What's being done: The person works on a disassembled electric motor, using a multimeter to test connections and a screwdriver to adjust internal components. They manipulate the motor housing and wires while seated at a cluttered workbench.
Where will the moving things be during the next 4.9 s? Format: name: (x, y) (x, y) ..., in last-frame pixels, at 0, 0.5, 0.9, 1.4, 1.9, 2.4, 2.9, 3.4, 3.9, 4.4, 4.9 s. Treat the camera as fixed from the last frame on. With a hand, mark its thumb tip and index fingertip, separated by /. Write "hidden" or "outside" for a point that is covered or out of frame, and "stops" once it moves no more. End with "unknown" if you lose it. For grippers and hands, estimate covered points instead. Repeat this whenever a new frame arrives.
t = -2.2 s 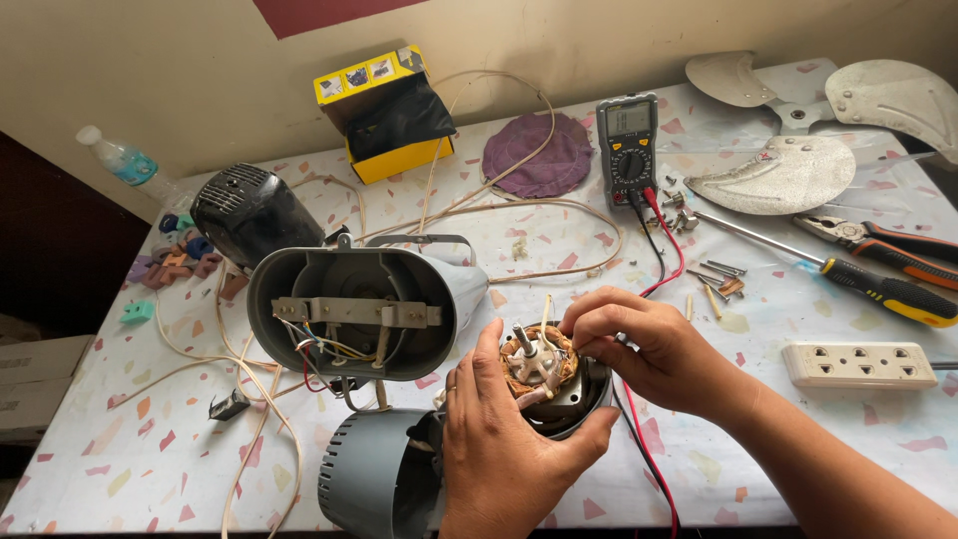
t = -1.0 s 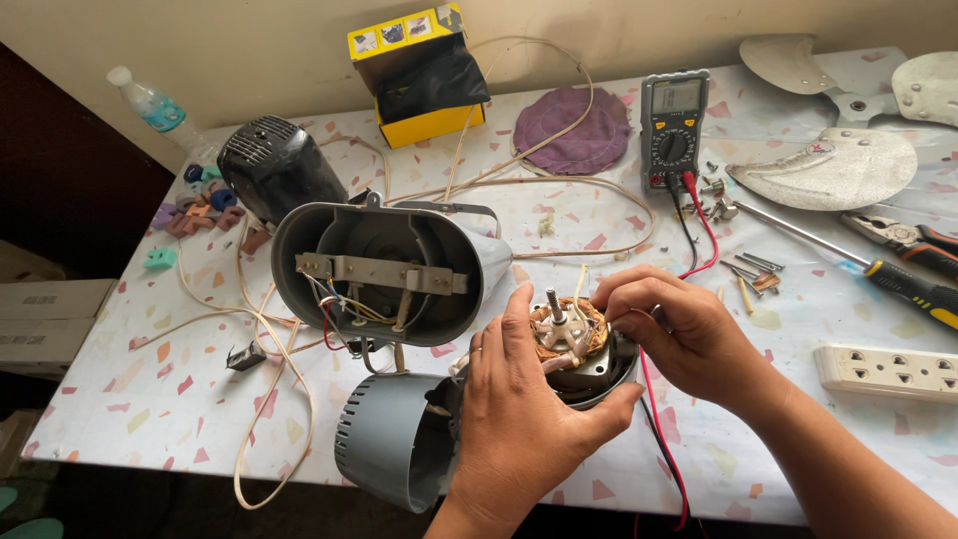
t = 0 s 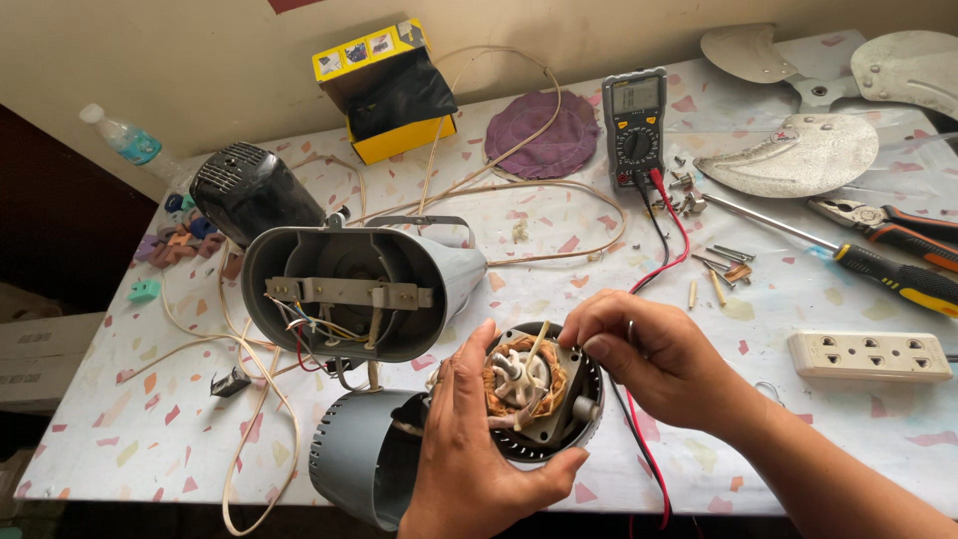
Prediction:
electric fan motor with copper windings: (533, 389) (532, 403) (530, 406) (532, 403) (521, 405) (518, 418) (513, 420) (513, 422) (520, 427) stops
metal tweezers: (632, 329) (633, 362) (633, 391) (659, 391) (673, 429) (663, 523) (683, 532) (663, 473) (642, 503) (641, 538) outside
left hand: (578, 456)/(484, 329) (578, 475)/(486, 339) (577, 482)/(487, 343) (569, 478)/(482, 341) (570, 475)/(474, 337) (574, 482)/(474, 351) (573, 483)/(470, 355) (575, 480)/(468, 357) (582, 489)/(479, 363) (584, 479)/(478, 361) (592, 476)/(482, 360)
right hand: (592, 343)/(576, 347) (602, 360)/(591, 369) (581, 416)/(560, 389) (593, 391)/(580, 382) (602, 398)/(593, 390) (600, 451)/(602, 446) (632, 469)/(636, 467) (606, 425)/(610, 386) (589, 430)/(588, 417) (589, 449)/(592, 446) (601, 457)/(612, 456)

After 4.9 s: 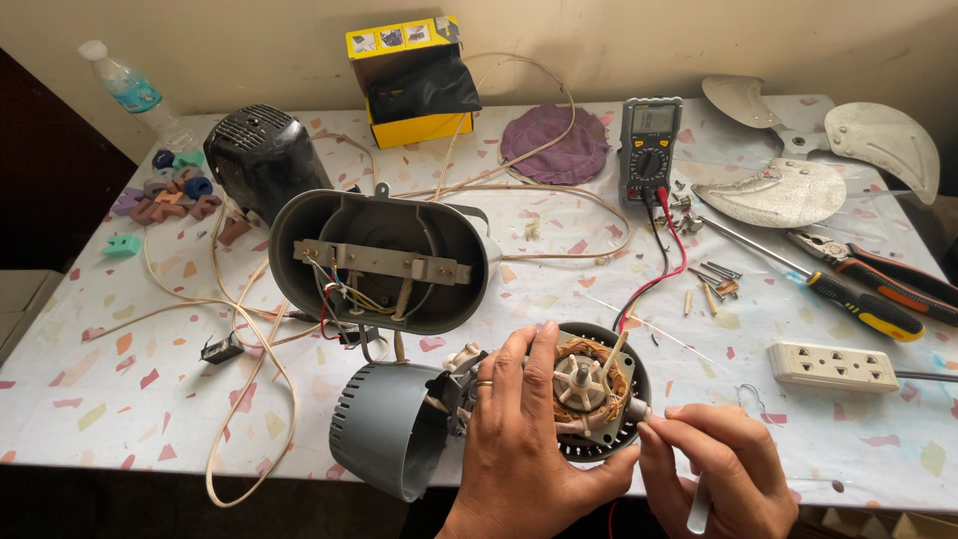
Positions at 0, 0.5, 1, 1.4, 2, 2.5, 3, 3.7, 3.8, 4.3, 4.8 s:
electric fan motor with copper windings: (584, 389) (586, 389) (584, 389) (584, 390) (589, 402) (591, 401) (593, 395) (593, 386) (593, 385) (589, 375) (587, 366)
metal tweezers: (700, 502) (711, 494) (718, 484) (725, 471) (731, 459) (732, 453) (725, 493) (708, 492) (709, 491) (776, 493) (763, 438)
left hand: (641, 440)/(549, 326) (642, 445)/(550, 325) (636, 448)/(549, 327) (636, 448)/(549, 329) (636, 465)/(554, 342) (639, 466)/(559, 342) (641, 452)/(560, 335) (640, 447)/(558, 322) (641, 446)/(558, 321) (635, 430)/(551, 310) (639, 414)/(541, 303)
right hand: (648, 424)/(661, 422) (657, 425)/(668, 421) (674, 418)/(677, 417) (681, 409)/(685, 408) (687, 395)/(690, 390) (694, 395)/(693, 386) (680, 426)/(681, 420) (670, 425)/(679, 413) (670, 423)/(677, 412) (729, 439)/(712, 420) (863, 404)/(751, 375)

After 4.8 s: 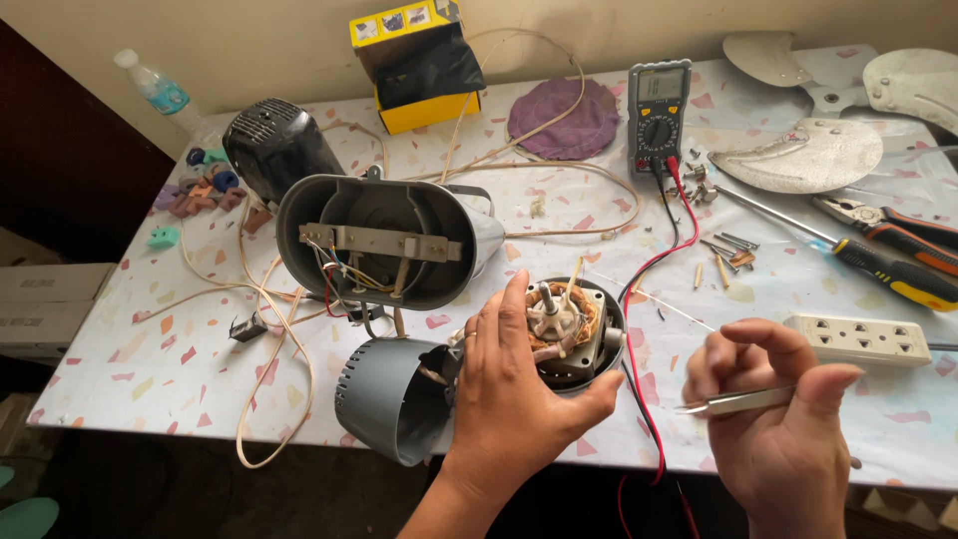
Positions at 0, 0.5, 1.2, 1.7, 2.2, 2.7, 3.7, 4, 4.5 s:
electric fan motor with copper windings: (564, 332) (565, 331) (577, 333) (580, 335) (576, 335) (567, 336) (550, 338) (543, 341) (536, 345)
metal tweezers: (741, 401) (682, 351) (657, 373) (657, 379) (660, 374) (658, 371) (657, 385) (665, 390) (649, 401)
left hand: (617, 379)/(518, 272) (619, 373)/(518, 273) (623, 373)/(536, 273) (620, 377)/(537, 275) (621, 381)/(534, 277) (613, 385)/(521, 276) (600, 392)/(508, 279) (599, 392)/(505, 281) (591, 399)/(497, 289)
right hand: (844, 365)/(733, 338) (651, 347)/(674, 339) (628, 362)/(652, 361) (626, 366)/(649, 365) (630, 364)/(655, 362) (628, 360)/(651, 360) (630, 372)/(648, 372) (641, 374)/(657, 376) (622, 385)/(643, 387)

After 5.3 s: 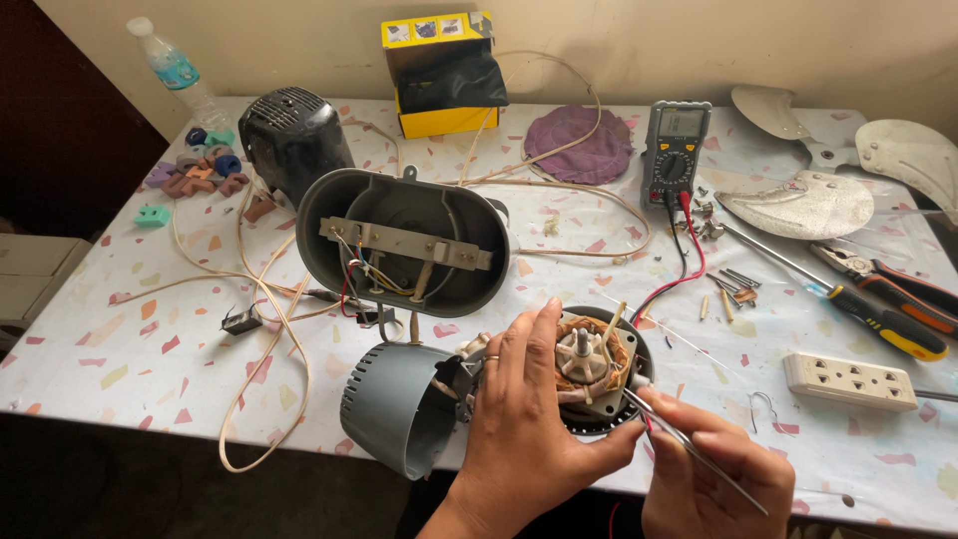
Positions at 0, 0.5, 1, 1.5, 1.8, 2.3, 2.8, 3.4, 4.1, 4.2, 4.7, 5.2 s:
electric fan motor with copper windings: (590, 368) (595, 351) (602, 351) (603, 352) (602, 352) (603, 353) (601, 354) (601, 357) (606, 361) (605, 361) (598, 358) (596, 349)
metal tweezers: (693, 451) (689, 412) (694, 409) (698, 404) (695, 406) (694, 405) (697, 404) (768, 411) (768, 384) (761, 382) (710, 390) (701, 376)
left hand: (644, 428)/(551, 304) (648, 404)/(554, 288) (652, 406)/(563, 286) (650, 407)/(563, 287) (651, 407)/(562, 286) (653, 407)/(564, 288) (647, 410)/(563, 290) (643, 419)/(562, 293) (648, 416)/(570, 291) (649, 416)/(571, 290) (642, 414)/(561, 291) (645, 399)/(557, 284)
right hand: (664, 433)/(706, 439) (656, 410)/(697, 407) (659, 404)/(696, 402) (662, 398)/(700, 399) (661, 405)/(699, 402) (661, 403)/(700, 404) (661, 402)/(700, 401) (738, 403)/(778, 403) (745, 379)/(769, 375) (741, 380)/(763, 374) (675, 394)/(710, 382) (663, 373)/(696, 369)

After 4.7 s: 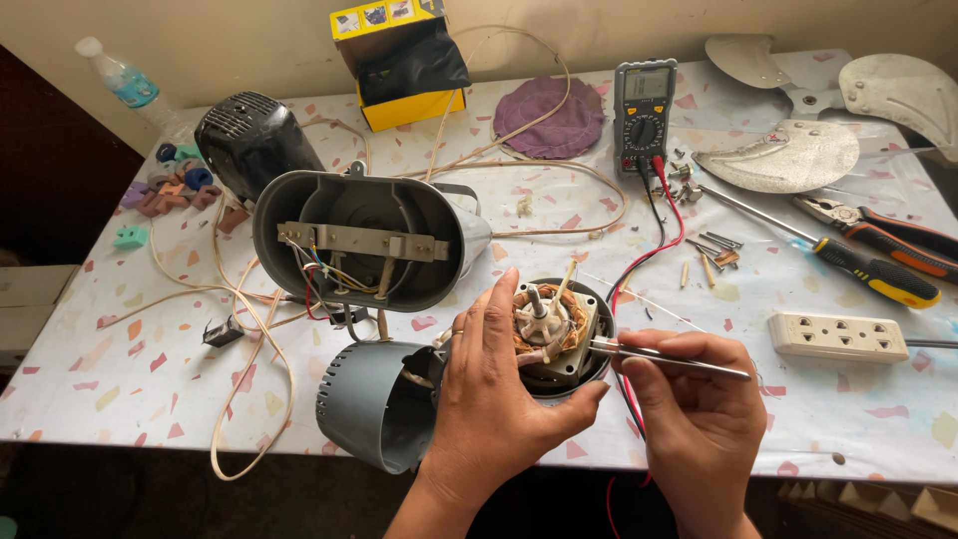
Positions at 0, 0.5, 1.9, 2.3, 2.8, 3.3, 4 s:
electric fan motor with copper windings: (552, 337) (550, 328) (547, 333) (553, 335) (556, 328) (563, 308) (559, 309)
metal tweezers: (669, 359) (659, 346) (655, 361) (643, 397) (647, 377) (650, 330) (645, 321)
left hand: (601, 390)/(509, 272) (603, 375)/(505, 266) (590, 388)/(500, 270) (581, 402)/(513, 274) (588, 389)/(520, 263) (597, 357)/(525, 237) (594, 356)/(520, 241)
right hand: (636, 367)/(669, 351) (621, 346)/(653, 339) (620, 360)/(657, 355) (608, 394)/(645, 386) (610, 377)/(648, 367) (616, 330)/(648, 322) (609, 319)/(644, 309)

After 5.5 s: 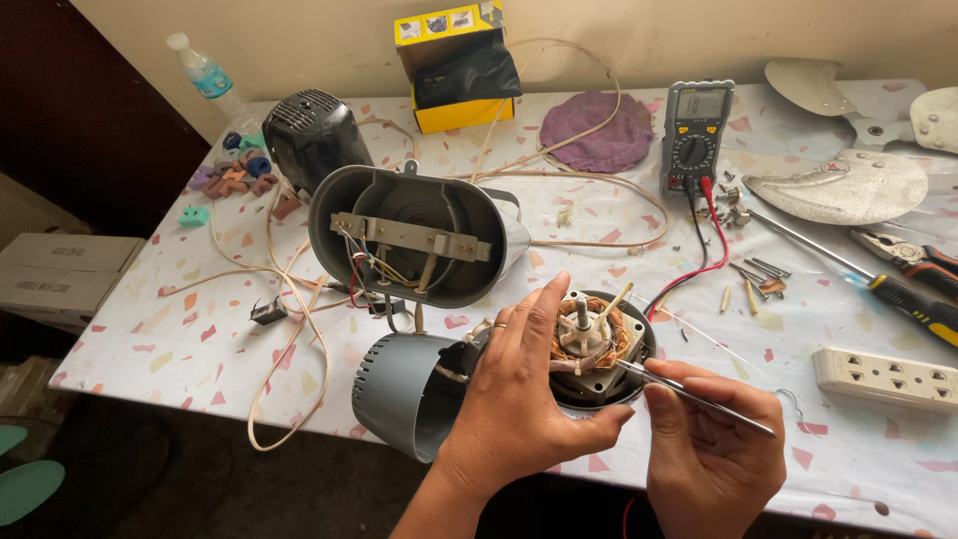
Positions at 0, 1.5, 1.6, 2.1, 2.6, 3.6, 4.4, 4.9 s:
metal tweezers: (695, 397) (688, 380) (688, 380) (691, 378) (695, 374) (705, 387) (705, 401) (711, 404)
right hand: (656, 388)/(696, 387) (649, 371)/(688, 374) (651, 371)/(689, 374) (653, 369)/(688, 370) (657, 366)/(700, 368) (672, 375)/(711, 383) (675, 387)/(710, 396) (682, 388)/(720, 397)

